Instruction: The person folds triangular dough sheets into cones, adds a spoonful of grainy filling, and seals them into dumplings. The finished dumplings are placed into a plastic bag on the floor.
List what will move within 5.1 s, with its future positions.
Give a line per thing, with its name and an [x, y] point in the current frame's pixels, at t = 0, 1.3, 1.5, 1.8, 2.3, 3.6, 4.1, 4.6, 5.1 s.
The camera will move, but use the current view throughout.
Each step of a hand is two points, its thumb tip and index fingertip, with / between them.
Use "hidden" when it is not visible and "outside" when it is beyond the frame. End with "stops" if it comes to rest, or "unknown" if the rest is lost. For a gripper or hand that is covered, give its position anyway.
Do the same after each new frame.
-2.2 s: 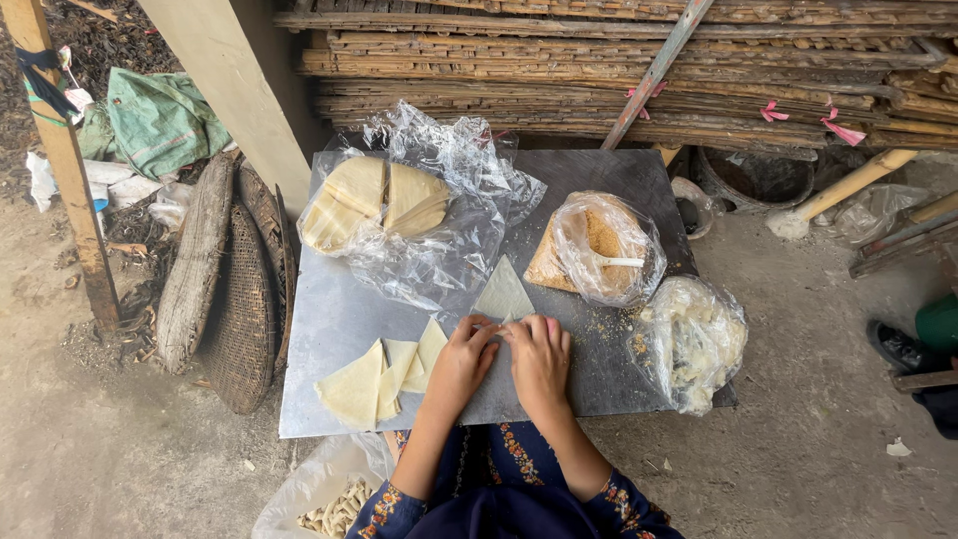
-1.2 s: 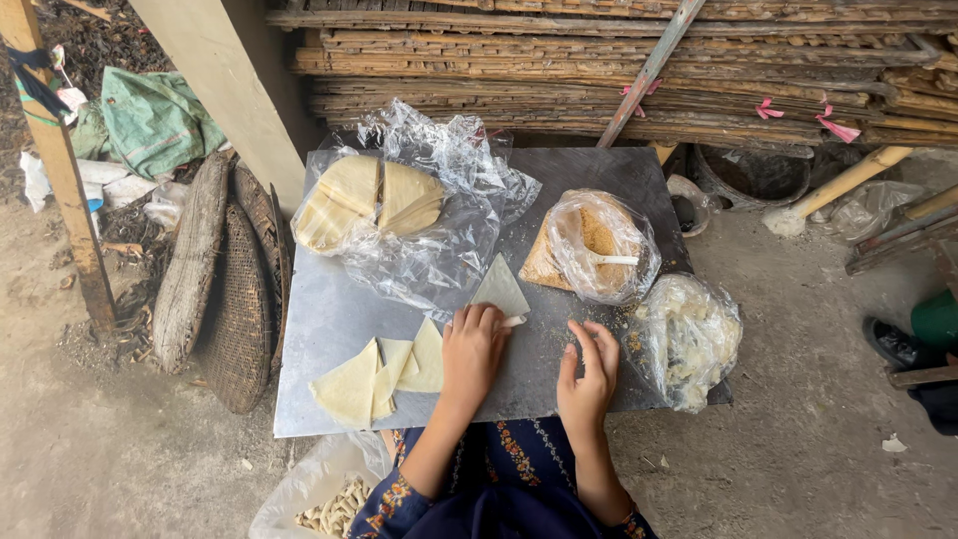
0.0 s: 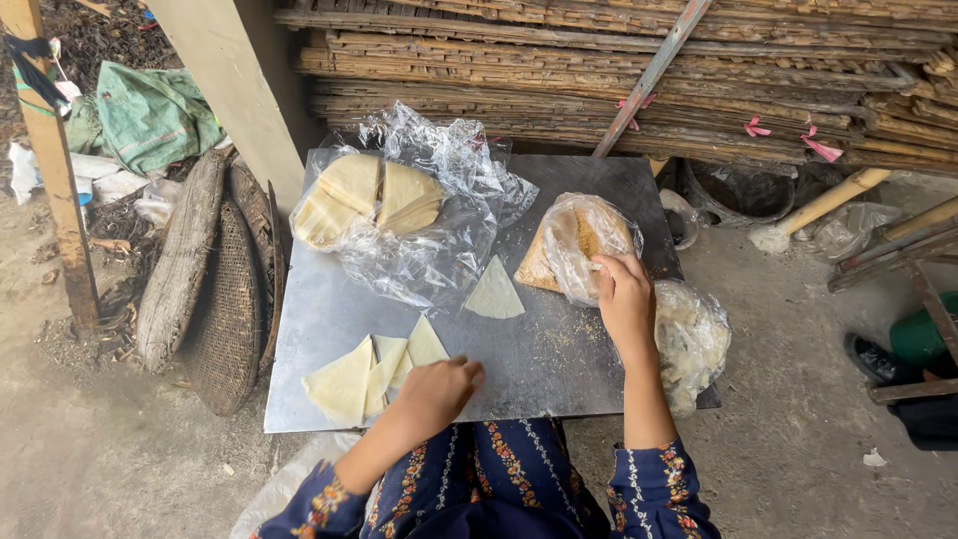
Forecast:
white plastic spoon: [594, 264] [612, 269] [630, 277] [556, 378] [516, 399] [596, 278] stops
triangular dough wrapper: [494, 293] [514, 388] [512, 386] [512, 386] [506, 388] [506, 383] [507, 385] [504, 376] [502, 377]
left hand: [471, 387]/[474, 381] [495, 419]/[498, 389] [486, 425]/[491, 391] [482, 418]/[482, 390] [475, 409]/[477, 397] [492, 419]/[496, 408] [495, 422]/[502, 405] [500, 389]/[500, 375] [500, 395]/[499, 386]
right hand: [605, 269]/[597, 256] [645, 279]/[631, 268] [661, 290]/[648, 280] [599, 385]/[585, 374] [549, 421]/[542, 411] [524, 427]/[522, 404] [502, 432]/[514, 398] [510, 387]/[514, 383] [505, 400]/[508, 384]

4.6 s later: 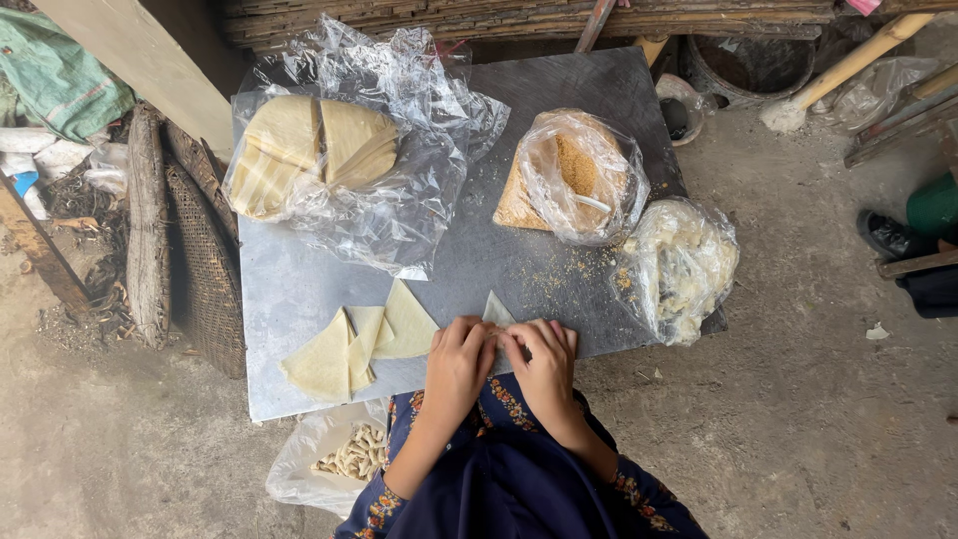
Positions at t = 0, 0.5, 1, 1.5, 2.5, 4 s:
triangular dough wrapper: [497, 325] [495, 327] [492, 322] [492, 317] [489, 309] [493, 284]
left hand: [492, 341]/[491, 326] [493, 347]/[491, 338] [487, 336]/[487, 325] [486, 334]/[485, 318] [485, 331]/[483, 309] [479, 295]/[481, 272]
right hand: [504, 336]/[509, 331] [500, 350]/[502, 333] [496, 337]/[497, 325] [494, 334]/[495, 318] [498, 325]/[490, 308] [549, 317]/[548, 290]

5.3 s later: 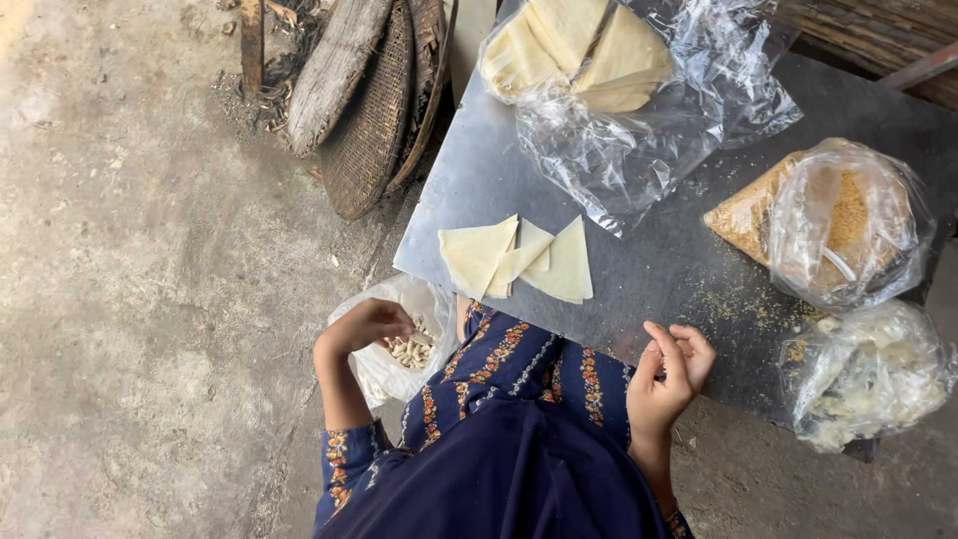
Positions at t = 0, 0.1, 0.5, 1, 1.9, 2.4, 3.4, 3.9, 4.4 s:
triangular dough sheet: [564, 265] [564, 265] [564, 265] [547, 272] [597, 299] [697, 222] [670, 230] stops
triangular dough sheet: hidden hidden hidden hidden [591, 324] [605, 309] [609, 295] [646, 257] [660, 260]
triangular dough sheet: [524, 250] [524, 250] [524, 250] [515, 255] [516, 243] [516, 243] [516, 243] [516, 250] [588, 319]
left hand: [410, 332]/[411, 330] [399, 341]/[399, 337] [403, 307]/[393, 319] [504, 307]/[503, 277] [563, 327]/[572, 295] [583, 329]/[584, 314] [572, 311]/[585, 277] [495, 249]/[491, 227] [579, 313]/[592, 281]
right hand: [655, 341]/[650, 323] [658, 339]/[657, 322] [673, 350]/[689, 329] [554, 301]/[554, 293] [614, 318]/[610, 311] [688, 249]/[689, 241] [651, 292]/[655, 283] [650, 296]/[655, 287] [592, 340]/[608, 314]

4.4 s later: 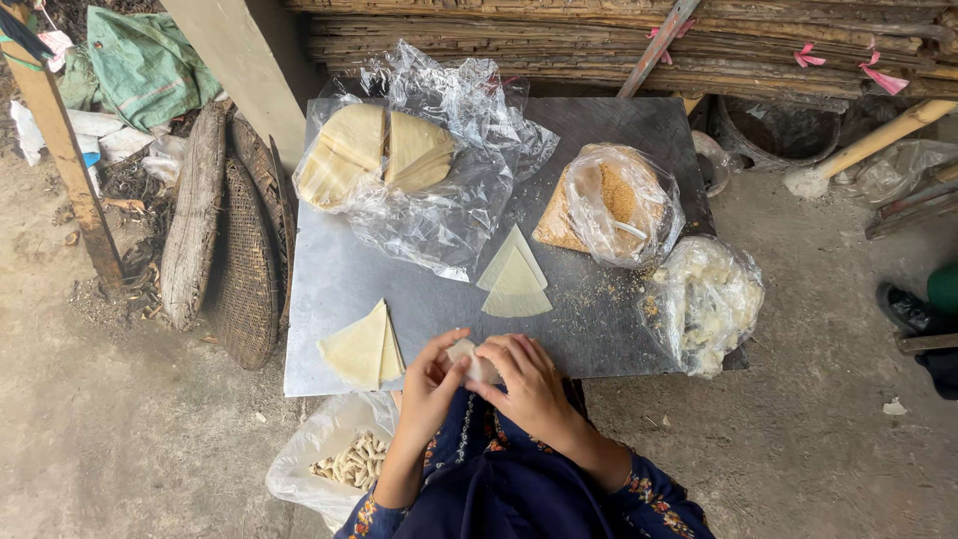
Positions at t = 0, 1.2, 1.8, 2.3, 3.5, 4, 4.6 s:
triangular dough sheet: [472, 361] [515, 307] [523, 328] [533, 353] stops
triangular dough sheet: [356, 349] [356, 349] [356, 349] [356, 349] [374, 367] [396, 372] [522, 347]
left hand: [465, 359]/[465, 328] [491, 342]/[489, 316] [492, 353]/[491, 334] [384, 421]/[369, 401] [385, 404]/[379, 399] [396, 388]/[387, 375] [402, 392]/[386, 375]
right hand: [481, 376]/[481, 349] [516, 341]/[516, 323] [552, 343]/[552, 328] [569, 375]/[565, 365] [437, 417]/[422, 393] [427, 380]/[427, 375] [553, 339]/[558, 334]

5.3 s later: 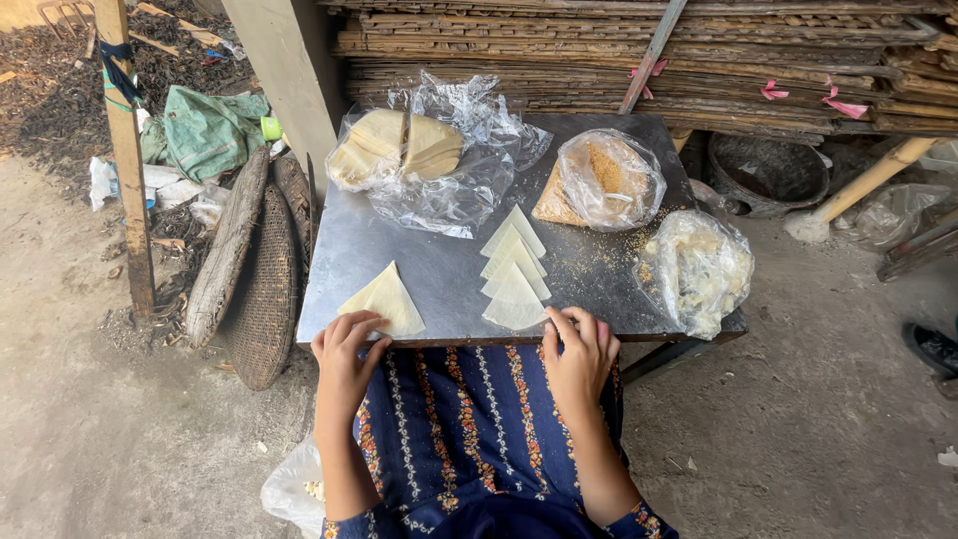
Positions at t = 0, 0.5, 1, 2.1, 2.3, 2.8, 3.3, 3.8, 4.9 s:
triangular dough sheet: [383, 302] [383, 304] [470, 400] [515, 317] [512, 320] [522, 327] stops
left hand: [390, 342]/[381, 323] [379, 327]/[379, 320] [458, 385]/[459, 376] [493, 335]/[489, 332] [491, 338]/[489, 333] [478, 339]/[486, 326] [427, 343]/[436, 334] [422, 329]/[426, 318] [436, 334]/[438, 318]
right hand: [548, 327]/[551, 311] [515, 345]/[511, 330] [482, 388]/[481, 379] [529, 341]/[529, 333] [539, 349]/[528, 333] [648, 336]/[646, 316] [696, 327]/[687, 288] [684, 328]/[670, 301] [537, 338]/[533, 291]

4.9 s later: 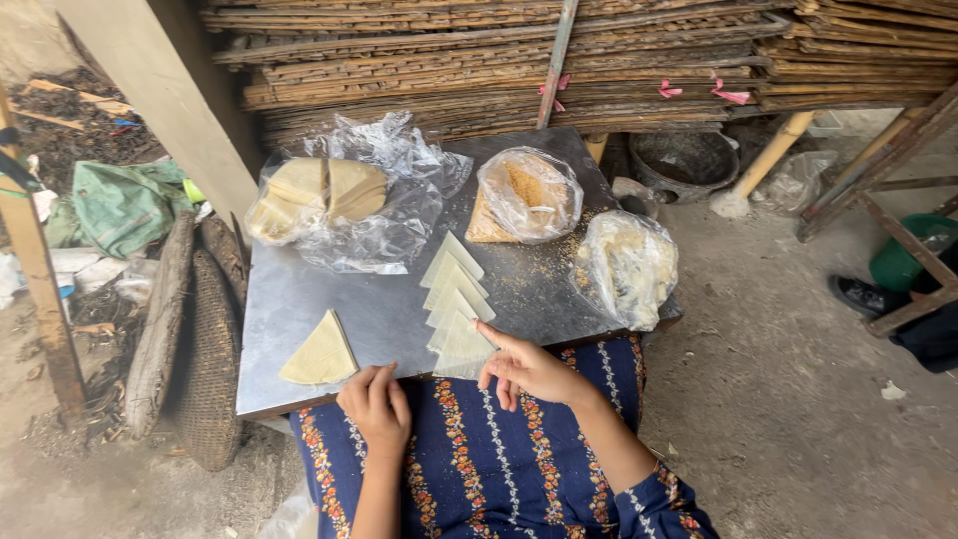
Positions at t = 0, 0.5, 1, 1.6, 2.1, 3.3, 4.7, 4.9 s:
left hand: [391, 379]/[390, 363] [450, 355]/[442, 328] [458, 355]/[447, 325] [455, 355]/[439, 326] [459, 357]/[441, 326] [459, 360]/[433, 329] [458, 359]/[431, 326] [452, 348]/[434, 327]
right hand: [491, 364]/[480, 318] [499, 338]/[473, 317] [520, 355]/[477, 330] [508, 307]/[462, 299] [516, 307]/[463, 298] [515, 334]/[464, 326] [510, 295]/[454, 292] [510, 294]/[454, 286]

